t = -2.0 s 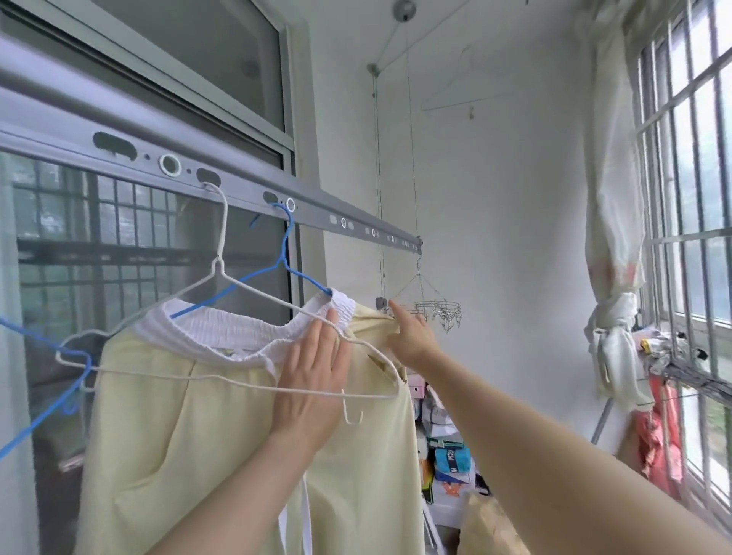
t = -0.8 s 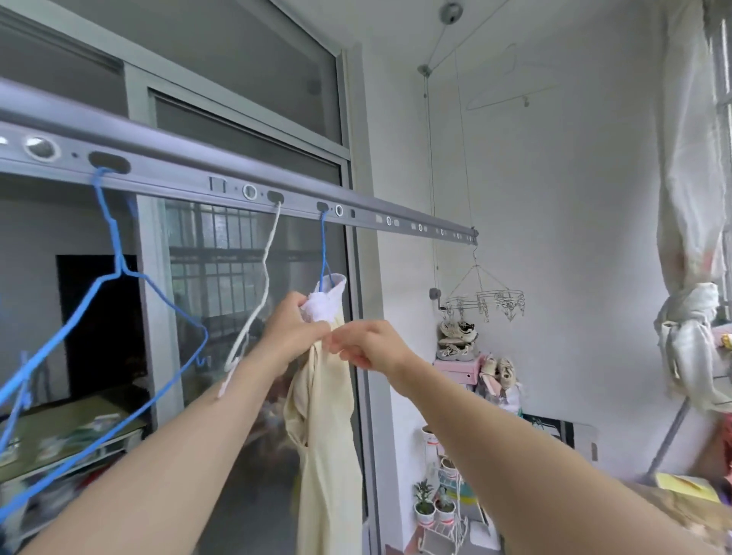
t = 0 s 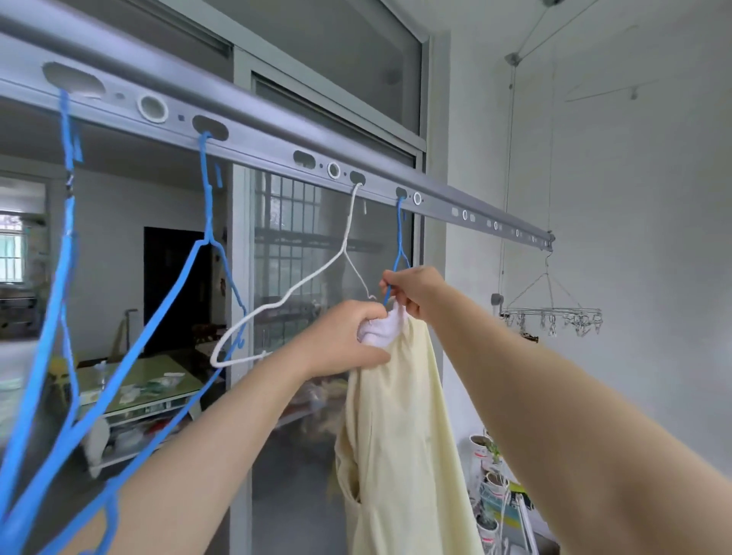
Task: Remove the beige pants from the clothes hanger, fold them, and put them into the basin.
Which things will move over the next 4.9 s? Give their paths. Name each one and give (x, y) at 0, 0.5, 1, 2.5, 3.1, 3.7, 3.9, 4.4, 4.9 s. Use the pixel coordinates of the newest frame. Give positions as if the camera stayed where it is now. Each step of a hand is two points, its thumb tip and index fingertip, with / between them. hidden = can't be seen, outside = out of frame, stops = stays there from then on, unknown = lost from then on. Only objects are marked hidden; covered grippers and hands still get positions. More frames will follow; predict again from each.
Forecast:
beige pants with white waistband: (403, 441) (365, 459) (384, 498) hidden hidden hidden hidden hidden hidden
blue wire clothes hanger: (399, 269) (391, 270) (503, 347) stops
left hand: (383, 354)/(363, 332) (365, 397)/(354, 396) (390, 371)/(384, 368) outside unknown
right hand: (384, 280)/(384, 289) (389, 246)/(385, 252) (448, 327)/(439, 316) outside unknown

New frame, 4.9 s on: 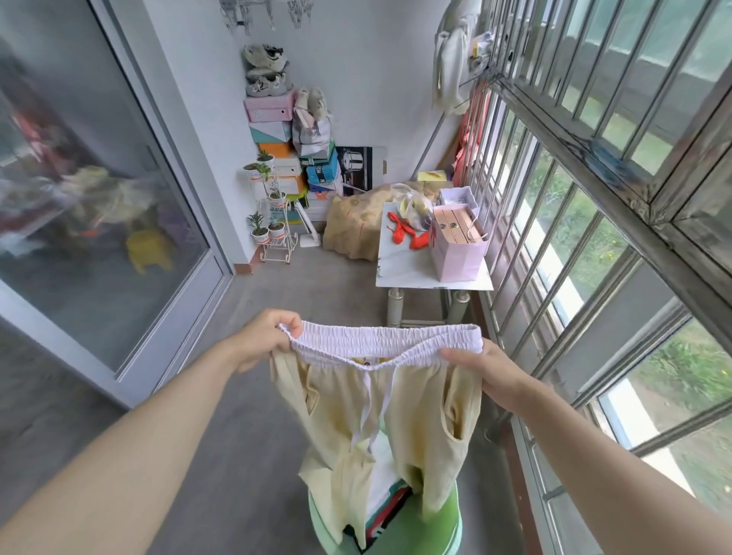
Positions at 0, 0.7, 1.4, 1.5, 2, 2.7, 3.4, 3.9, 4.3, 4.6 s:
beige pants with white waistband: (372, 412) (373, 410) (369, 417) (368, 417) (376, 420) (377, 382) (363, 349) (368, 347) (375, 383) (373, 383)
left hand: (284, 349)/(292, 339) (307, 333)/(293, 337) (379, 327)/(382, 320) (395, 329)/(396, 319) (402, 337)/(389, 301) (345, 267)/(354, 238) (317, 323)/(330, 292) (316, 277)/(322, 265) (314, 301)/(296, 298) (323, 318)/(319, 292)
right hand: (439, 351)/(431, 348) (433, 337)/(432, 345) (387, 349)/(386, 344) (381, 349)/(382, 346) (390, 343)/(378, 321) (410, 298)/(416, 322) (400, 194)/(383, 211) (393, 263)/(383, 278) (404, 300)/(427, 265) (412, 323)/(411, 279)

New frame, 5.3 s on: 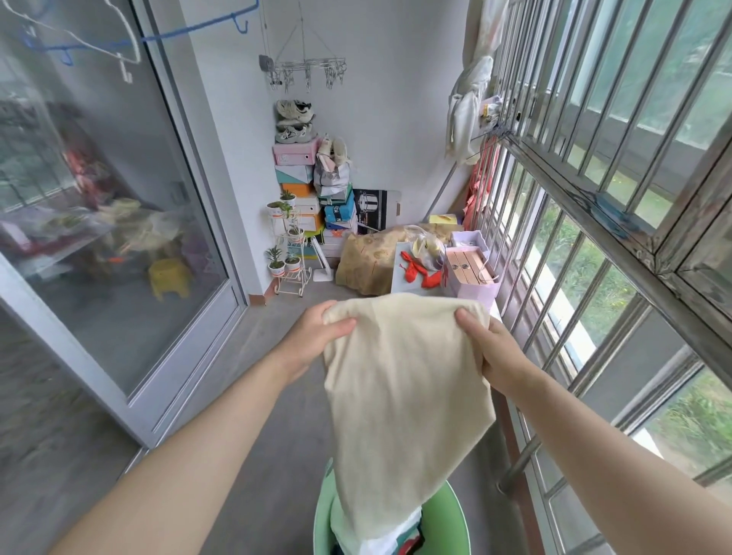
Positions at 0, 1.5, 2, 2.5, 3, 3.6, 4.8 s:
beige pants with white waistband: (406, 400) (416, 421) (406, 416) (414, 432) (394, 433) (400, 421) (400, 418)
left hand: (358, 327)/(359, 316) (363, 352)/(365, 346) (367, 390)/(373, 337) (355, 388)/(361, 383) (349, 391)/(364, 383) (339, 351)/(349, 347) (353, 379)/(361, 364)
right hand: (454, 311)/(445, 314) (460, 316)/(434, 338) (457, 360)/(449, 346) (438, 348)/(464, 307) (446, 385)/(450, 343) (442, 367)/(432, 366) (447, 376)/(442, 337)

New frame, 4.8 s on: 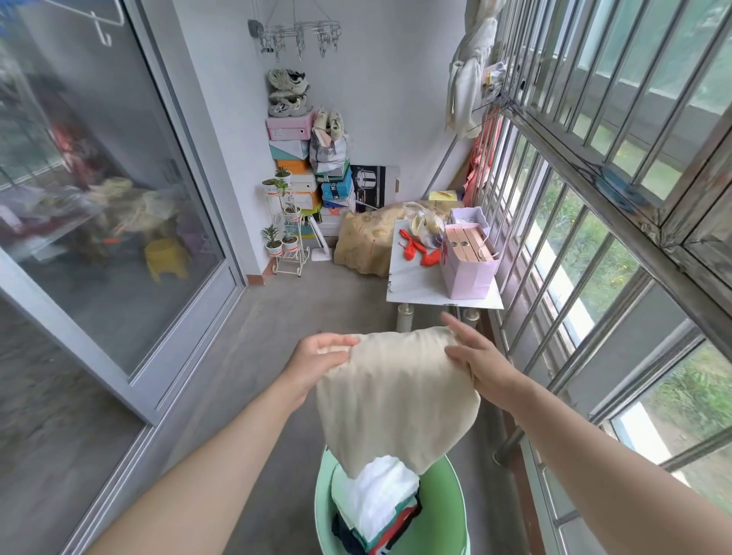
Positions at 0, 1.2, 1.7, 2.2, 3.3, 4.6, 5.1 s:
beige pants with white waistband: (397, 395) (398, 398) (394, 433) (391, 415) (396, 385) (384, 382) (387, 392)
left hand: (350, 356)/(357, 342) (348, 364)/(357, 358) (349, 367)/(347, 358) (352, 339)/(359, 330) (319, 299)/(351, 321) (333, 341)/(345, 329) (345, 339)/(349, 341)
right hand: (445, 353)/(439, 314) (473, 373)/(447, 368) (467, 373)/(448, 354) (447, 374)/(432, 371) (456, 328)/(429, 344) (429, 389)/(430, 319) (455, 359)/(439, 351)

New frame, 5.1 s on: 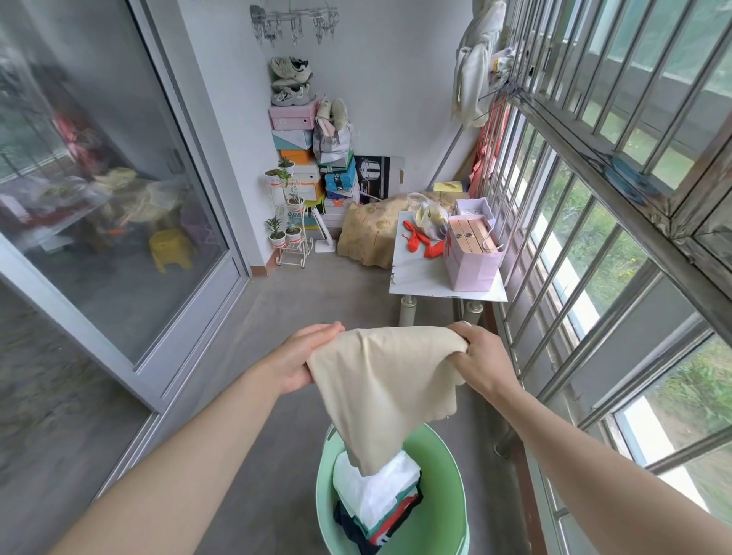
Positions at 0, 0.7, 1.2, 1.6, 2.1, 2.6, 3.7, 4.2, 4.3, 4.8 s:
beige pants with white waistband: (385, 383) (395, 376) (403, 400) (395, 383) (397, 358) (418, 336) (406, 344) (362, 399) (357, 405) (361, 457)
left hand: (344, 330)/(347, 332) (317, 358)/(326, 329) (379, 403)/(384, 348) (363, 378)/(361, 359) (356, 379)/(371, 353) (389, 362)/(383, 336) (338, 356)/(355, 351) (314, 383)/(324, 389) (317, 399)/(318, 402) (317, 448)/(323, 451)
right hand: (454, 351)/(438, 342) (459, 349)/(435, 344) (440, 355)/(427, 365) (463, 358)/(472, 341) (428, 325)/(403, 354) (448, 320)/(420, 318) (493, 289)/(443, 312) (399, 371)/(399, 374) (394, 380)/(395, 381) (398, 429)/(399, 432)

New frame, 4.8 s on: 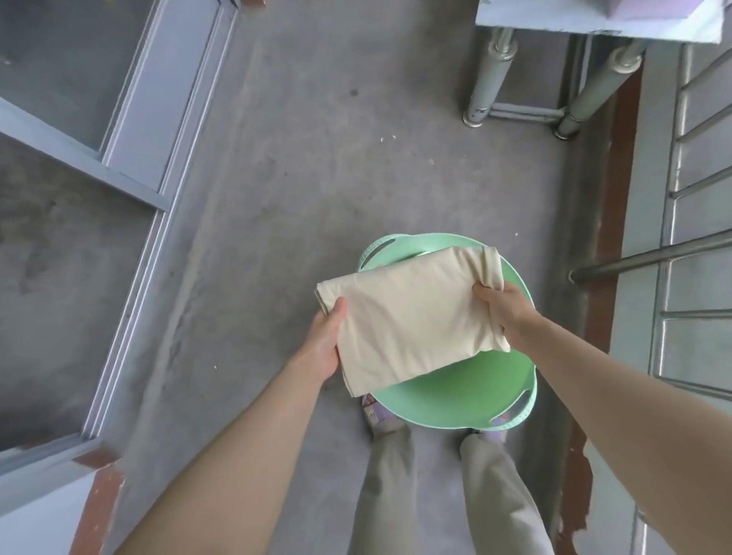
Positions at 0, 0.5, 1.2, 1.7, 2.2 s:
beige pants with white waistband: (412, 317) (428, 323) (416, 298) stops
left hand: (346, 300)/(354, 301) (373, 313)/(376, 321) (366, 301)/(375, 304) (368, 311)/(375, 303) (425, 341)/(410, 295)
right hand: (475, 286)/(474, 287) (474, 272)/(473, 288) (454, 253)/(447, 260) (453, 250)/(450, 252) (437, 303)/(424, 271)

